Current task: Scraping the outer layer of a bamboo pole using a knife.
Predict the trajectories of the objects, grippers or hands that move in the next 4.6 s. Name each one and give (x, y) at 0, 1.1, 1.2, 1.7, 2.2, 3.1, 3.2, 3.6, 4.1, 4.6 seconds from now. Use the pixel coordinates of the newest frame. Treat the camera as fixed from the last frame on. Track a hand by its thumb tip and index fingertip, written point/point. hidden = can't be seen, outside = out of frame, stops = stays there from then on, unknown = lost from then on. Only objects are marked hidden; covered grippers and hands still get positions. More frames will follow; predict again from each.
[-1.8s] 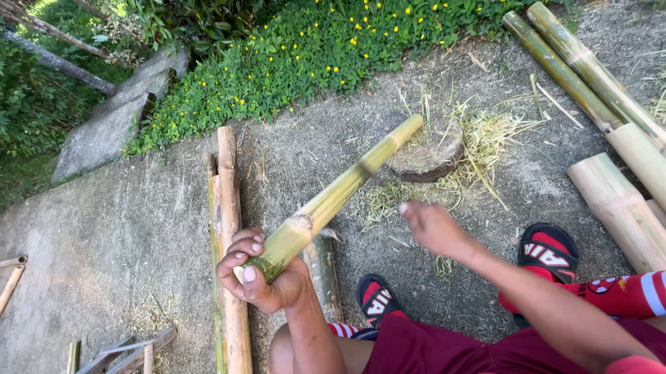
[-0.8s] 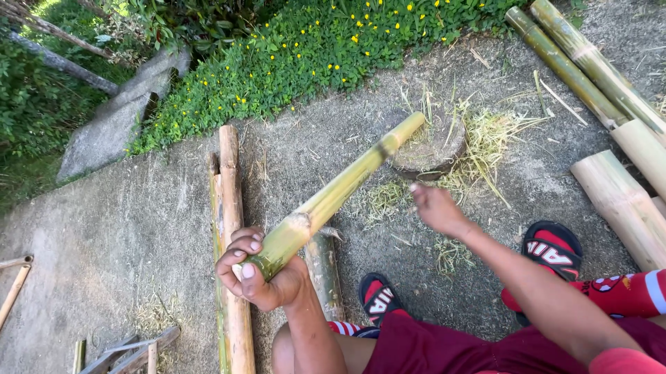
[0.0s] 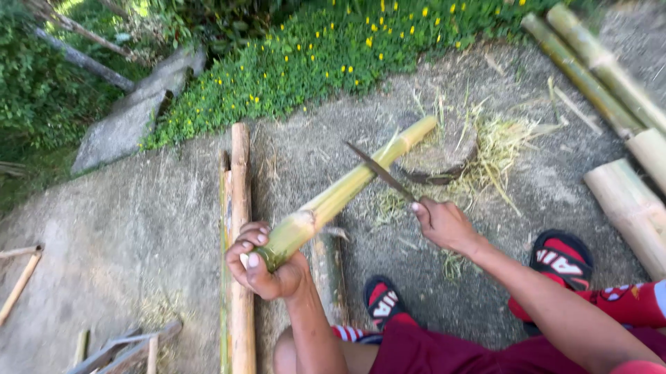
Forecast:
short green-yellow bamboo pole: (340, 193) (348, 185) (351, 185) stops
long dark-bladed knife: (387, 177) (412, 157) (400, 170) (397, 155) (432, 158) (325, 218) (372, 181) (355, 201) (408, 162) (411, 155)
left hand: (254, 255)/(248, 248) (258, 248)/(259, 242) (259, 247)/(259, 242) (259, 247)/(255, 241) (249, 247)/(250, 241) (260, 245)/(258, 239) (257, 244)/(255, 241) (254, 243)/(251, 240) (253, 247)/(247, 241) (254, 241)/(251, 239)
right hand: (410, 196)/(417, 211) (429, 184)/(429, 201) (431, 208)/(421, 212) (419, 184)/(424, 202) (449, 187)/(447, 198) (378, 241)/(385, 253) (404, 206)/(407, 223) (396, 227)/(395, 234) (434, 192)/(432, 192) (425, 188)/(424, 202)

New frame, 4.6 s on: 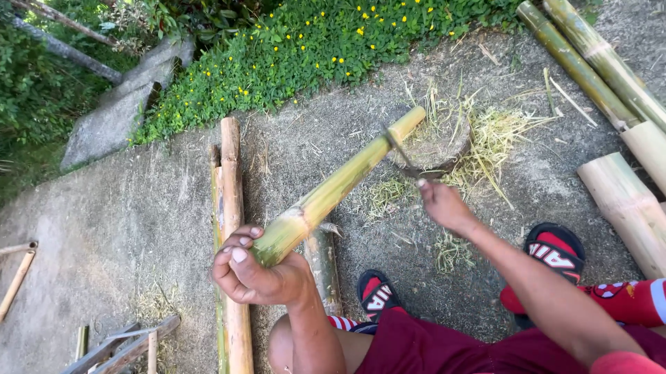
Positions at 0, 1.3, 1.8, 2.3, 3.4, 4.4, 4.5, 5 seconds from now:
short green-yellow bamboo pole: (336, 187) (337, 191) (333, 185) (332, 186) (324, 195) (328, 194) stops
long dark-bladed knife: (403, 155) (399, 161) (392, 159) (356, 176) (420, 160) (312, 217) (350, 190) (343, 192)
left hand: (235, 252)/(233, 251) (236, 259)/(232, 254) (221, 252)/(233, 244) (223, 265)/(231, 249) (222, 280)/(220, 252) (245, 262)/(233, 257) stops
right hand: (417, 189)/(416, 203) (417, 187)/(418, 198) (414, 187)/(411, 196) (381, 215)/(386, 228) (433, 182)/(433, 186) (359, 244)/(369, 253) (379, 219)/(382, 232) (376, 223)/(384, 240)

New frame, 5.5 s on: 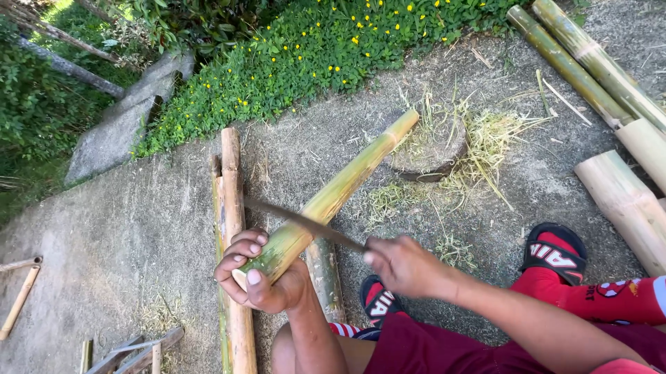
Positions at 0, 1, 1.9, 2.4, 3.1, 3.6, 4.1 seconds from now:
long dark-bladed knife: (316, 226) (317, 227) (384, 172) (347, 194) (387, 164) (355, 167) (420, 170)
left hand: (252, 270)/(238, 262) (240, 270)/(229, 260) (240, 268)/(227, 260) (240, 269)/(230, 262) (242, 274)/(229, 264) (231, 267)/(225, 260) (236, 272)/(224, 261)
right hand: (366, 255)/(376, 263) (357, 255)/(364, 261) (403, 194)/(406, 211) (377, 221)/(387, 240) (408, 188)/(404, 200) (386, 200)/(392, 219) (430, 191)/(429, 212)

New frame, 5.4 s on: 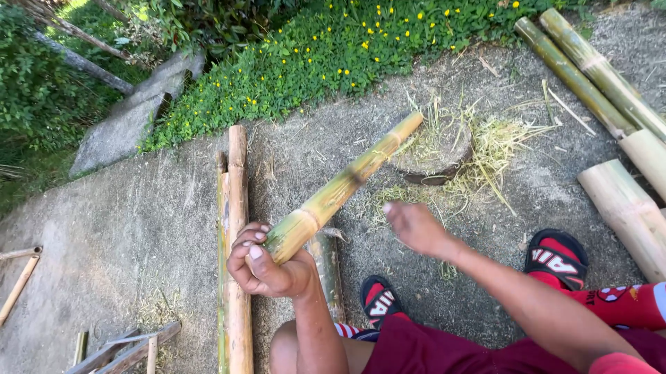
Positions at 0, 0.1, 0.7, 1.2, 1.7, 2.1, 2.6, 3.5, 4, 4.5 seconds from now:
long dark-bladed knife: (364, 187) (324, 222) (311, 222) (316, 225) (313, 218) (368, 179) (397, 163) (407, 152) (400, 151) (336, 214)
left hand: (257, 250)/(251, 249) (258, 254)/(253, 251) (259, 254)/(252, 251) (254, 252)/(248, 247) (252, 255)/(249, 252) (248, 251)/(242, 247) (248, 251)/(245, 248) (243, 247)/(239, 244) (252, 251)/(249, 249) (249, 250)/(251, 246)
right hand: (388, 209)/(394, 225) (368, 249)/(379, 261) (358, 253)/(370, 264) (364, 241)/(366, 248) (358, 238)/(367, 250) (389, 206)/(393, 220) (418, 187)/(420, 208) (418, 183)/(418, 199) (416, 183)/(422, 202) (370, 237)/(375, 250)

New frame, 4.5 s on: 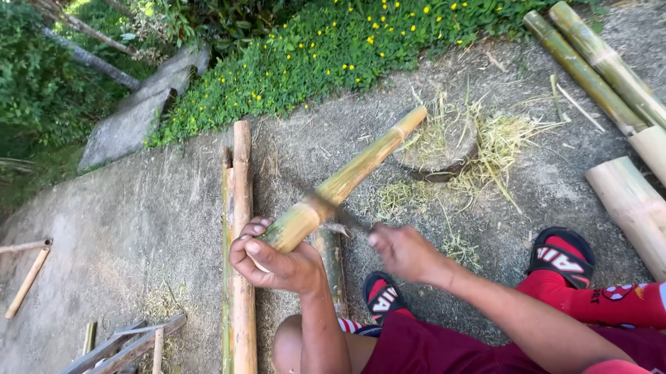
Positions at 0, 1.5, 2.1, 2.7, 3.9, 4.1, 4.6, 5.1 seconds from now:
long dark-bladed knife: (337, 211) (314, 221) (317, 236) (339, 221) (329, 218) (376, 157) (398, 159) (405, 155)
left hand: (250, 246)/(252, 242) (245, 258)/(254, 245) (268, 280)/(261, 247) (277, 285)/(263, 247) (253, 262)/(252, 244) (248, 258)/(248, 243) (252, 247)/(249, 246) (251, 242)/(249, 244)
right hand: (371, 234)/(376, 248) (354, 246)/(364, 250) (367, 256)/(377, 262) (378, 243)/(387, 255) (370, 244)/(382, 253) (401, 185)/(404, 201) (413, 183)/(420, 208) (418, 183)/(422, 202)

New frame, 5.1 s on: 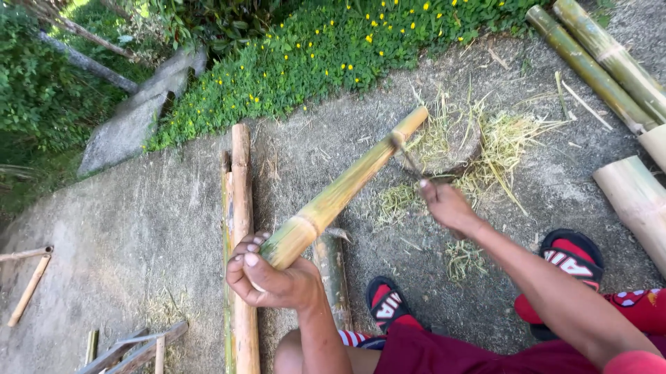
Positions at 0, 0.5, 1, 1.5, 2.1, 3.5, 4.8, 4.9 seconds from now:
short green-yellow bamboo pole: (343, 187) (341, 188) (319, 195) (321, 180) (317, 187) (337, 196) (333, 202) (332, 207)
long dark-bladed knife: (408, 157) (411, 162) (483, 215) (459, 183) (384, 177) (355, 198) (360, 209) (362, 196)
left hand: (250, 255)/(247, 257) (244, 254)/(239, 256) (203, 245)/(200, 248) (264, 191)/(261, 194) (305, 205)/(291, 204) (325, 242)/(312, 242) (316, 247)/(303, 246) (311, 248)/(300, 247)
right hand: (422, 185)/(426, 205) (426, 186)/(431, 216) (485, 241)/(490, 216) (472, 218)/(469, 221) (415, 215)/(406, 205) (397, 210)/(393, 213) (394, 220)/(385, 219) (396, 209)/(395, 215)

